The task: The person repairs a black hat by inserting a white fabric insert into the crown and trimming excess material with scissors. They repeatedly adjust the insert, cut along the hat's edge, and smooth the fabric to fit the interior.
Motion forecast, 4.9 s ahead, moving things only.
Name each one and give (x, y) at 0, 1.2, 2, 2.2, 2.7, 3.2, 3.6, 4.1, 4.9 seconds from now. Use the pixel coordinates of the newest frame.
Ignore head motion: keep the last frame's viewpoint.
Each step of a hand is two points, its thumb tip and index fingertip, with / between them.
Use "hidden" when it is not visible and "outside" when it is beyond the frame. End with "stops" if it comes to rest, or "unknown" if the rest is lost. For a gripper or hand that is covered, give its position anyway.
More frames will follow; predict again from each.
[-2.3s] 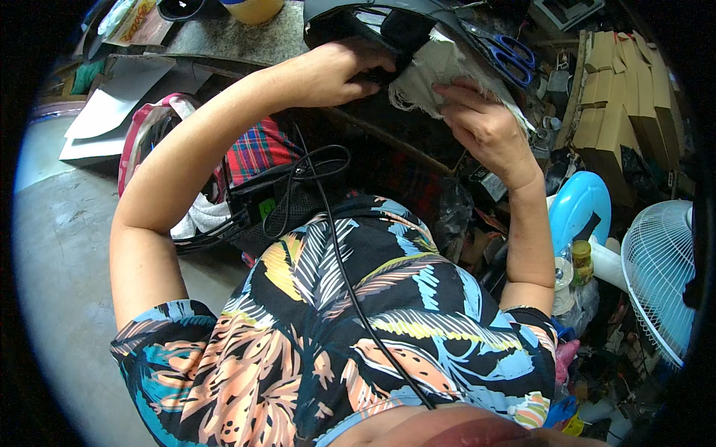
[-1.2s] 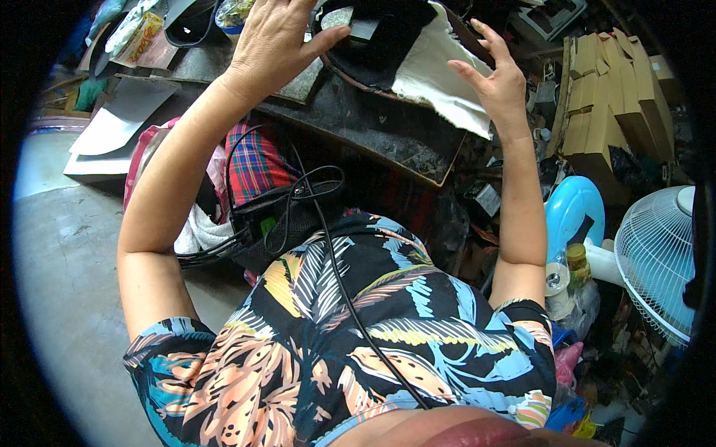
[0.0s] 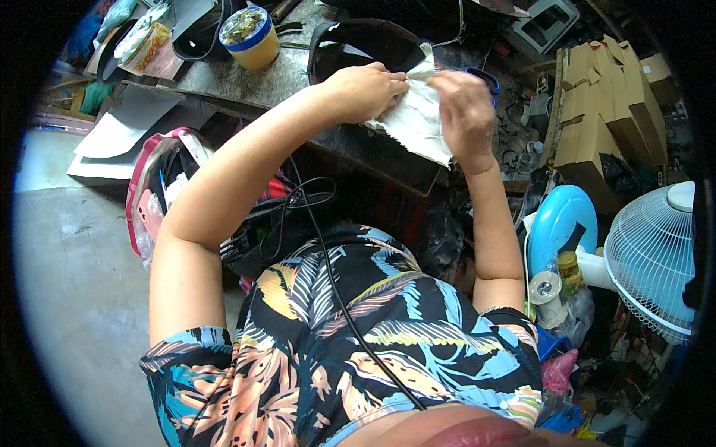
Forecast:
black hat with white fabric lining: (392, 80) (398, 85) (399, 87) (399, 87) (399, 85) (390, 85) (401, 84) (409, 75) (413, 73)
left hand: (391, 100)/(405, 83) (393, 105)/(418, 95) (404, 68)/(419, 49) (403, 72)/(418, 50) (406, 87)/(420, 59) (424, 241)/(441, 176) (349, 103)/(360, 88) (371, 88)/(381, 81) (383, 80)/(384, 75)
right hand: (438, 91)/(434, 73) (438, 58)/(440, 55) (437, 81)/(447, 78) (444, 81)/(452, 79) (450, 81)/(467, 69) (446, 83)/(463, 63) (464, 72)/(480, 51) (409, 119)/(409, 100) (407, 117)/(408, 102)

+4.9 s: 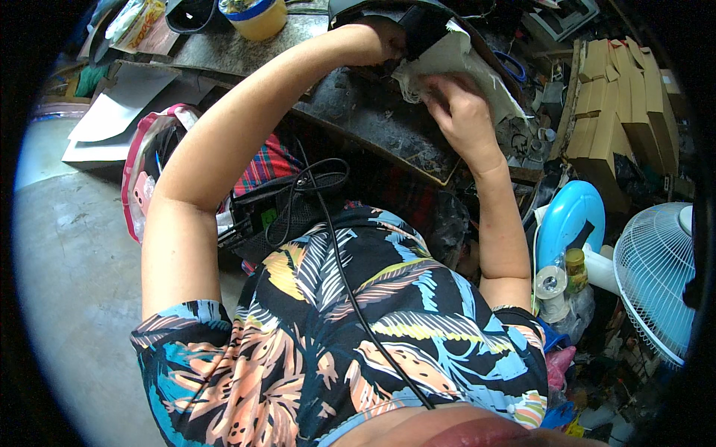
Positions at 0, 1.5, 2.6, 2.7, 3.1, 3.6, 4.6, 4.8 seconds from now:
black hat with white fabric lining: (434, 50) (424, 52) (417, 62) (417, 62) (424, 60) (357, 66) (386, 50) (385, 57)
left hand: (400, 55)/(401, 50) (389, 65)/(390, 55) (373, 101)/(383, 89) (373, 103)/(381, 90) (384, 108)/(399, 92) (286, 113)/(305, 69) (293, 62)/(308, 49) (298, 63)/(324, 24)
right hand: (426, 97)/(428, 82) (397, 109)/(400, 97) (438, 83)/(442, 68) (448, 88)/(457, 70) (478, 64)/(488, 39) (406, 68)/(414, 55) outside outside

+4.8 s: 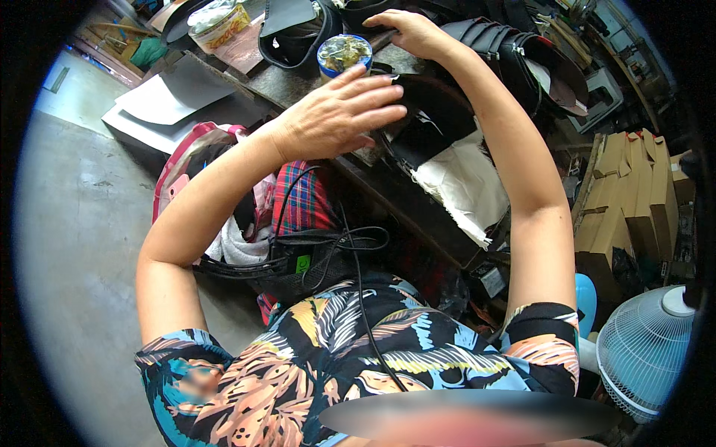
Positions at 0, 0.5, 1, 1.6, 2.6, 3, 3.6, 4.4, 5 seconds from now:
black hat with white fabric lining: (440, 148) (440, 148) (440, 148) (429, 133) (401, 105) (408, 105) (405, 104) (414, 101) (407, 101)
yellow glue jar with blue rim: (345, 59) (352, 58) (363, 52) (352, 66) hidden hidden hidden hidden hidden
hammer with wooden handle: (380, 39) hidden hidden (456, 122) (427, 130) (490, 202) (487, 204) (487, 204) (493, 190)
left hand: (367, 134)/(401, 109) (354, 85)/(378, 61) (359, 70)/(376, 48) (379, 140)/(394, 134) (352, 118)/(380, 105) (378, 108)/(386, 104) (376, 109)/(379, 103) (389, 119)/(384, 103) (375, 117)/(375, 99)
right hand: (390, 34)/(370, 22) (390, 53)/(372, 35) outside (464, 140)/(468, 123) (443, 142)/(449, 126) (501, 211)/(506, 189) (400, 166)/(397, 147) (439, 188)/(437, 175) (508, 199)/(503, 183)

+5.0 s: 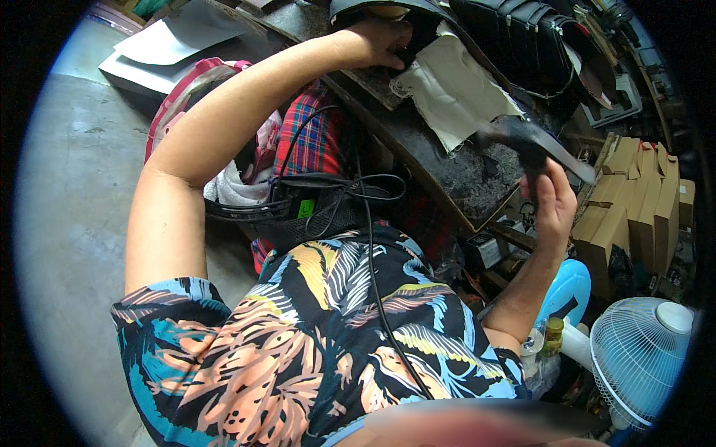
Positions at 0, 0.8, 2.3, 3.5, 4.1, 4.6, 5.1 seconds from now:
hammer with wooden handle: (533, 156) (459, 79) (514, 184) stops
left hand: (398, 65)/(400, 46) (387, 76)/(397, 58) (395, 63)/(393, 53) (396, 61)/(390, 52) (391, 59)/(387, 49) (387, 68)/(394, 62) (376, 73)/(382, 69)
right hand: (534, 171)/(528, 154) (467, 92)/(475, 80) (413, 89)/(414, 82) (416, 89)/(419, 81) (393, 108)/(395, 86) (392, 108)/(403, 93) (414, 75)/(410, 61)

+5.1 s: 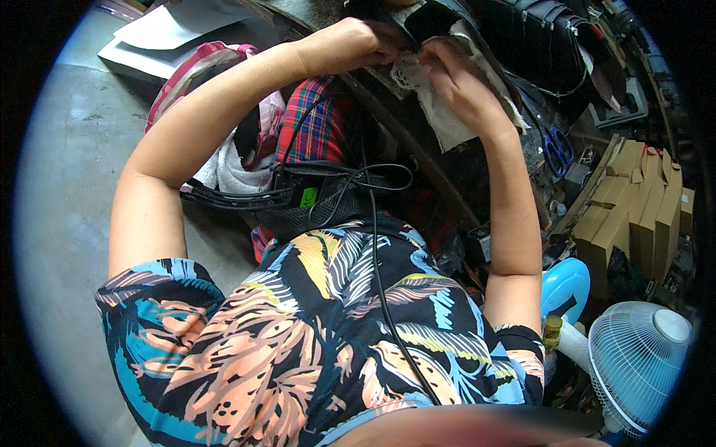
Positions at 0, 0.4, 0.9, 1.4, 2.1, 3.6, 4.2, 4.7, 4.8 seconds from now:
left hand: (385, 60)/(391, 56) (393, 54)/(399, 45) (411, 53)/(410, 38) (401, 46)/(406, 35) (393, 71)/(401, 65) (399, 63)/(388, 56) (395, 57)/(387, 54) (387, 59)/(396, 51) (389, 64)/(396, 55)
right hand: (425, 64)/(421, 50) (417, 58)/(420, 50) (427, 48)/(424, 44) (422, 51)/(422, 45) (413, 72)/(414, 57) (409, 101)/(410, 78) (400, 101)/(398, 87) (399, 108)/(402, 93) (404, 105)/(406, 92)

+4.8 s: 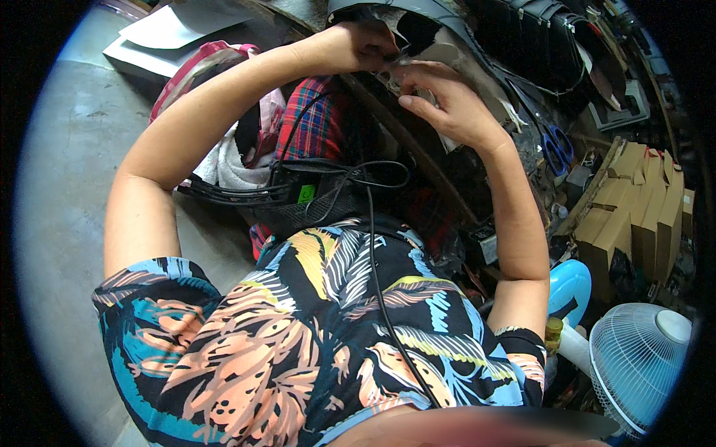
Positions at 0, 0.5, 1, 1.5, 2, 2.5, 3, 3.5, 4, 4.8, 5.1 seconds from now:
black hat with white fabric lining: (431, 42) (433, 45) (434, 45) (434, 42) (432, 45) (431, 45) (430, 44) (433, 47) (434, 44) (438, 55) (438, 55)
left hand: (389, 63)/(396, 53) (399, 47)/(394, 44) (400, 53)/(394, 50) (394, 59)/(394, 49) (394, 56)/(398, 55) (386, 77)/(398, 61) (373, 82)/(393, 73) (408, 77)/(399, 56) (418, 72)/(399, 50) (397, 53)/(407, 54) (400, 61)/(404, 56)
right hand: (403, 103)/(405, 90) (399, 98)/(400, 77) (391, 102)/(393, 82) (418, 70)/(414, 54) (418, 77)/(416, 52) (421, 63)/(414, 54) (425, 63)/(421, 53) (416, 89)/(419, 71) (423, 88)/(420, 76) (553, 127)/(556, 120) (548, 144)/(560, 134)

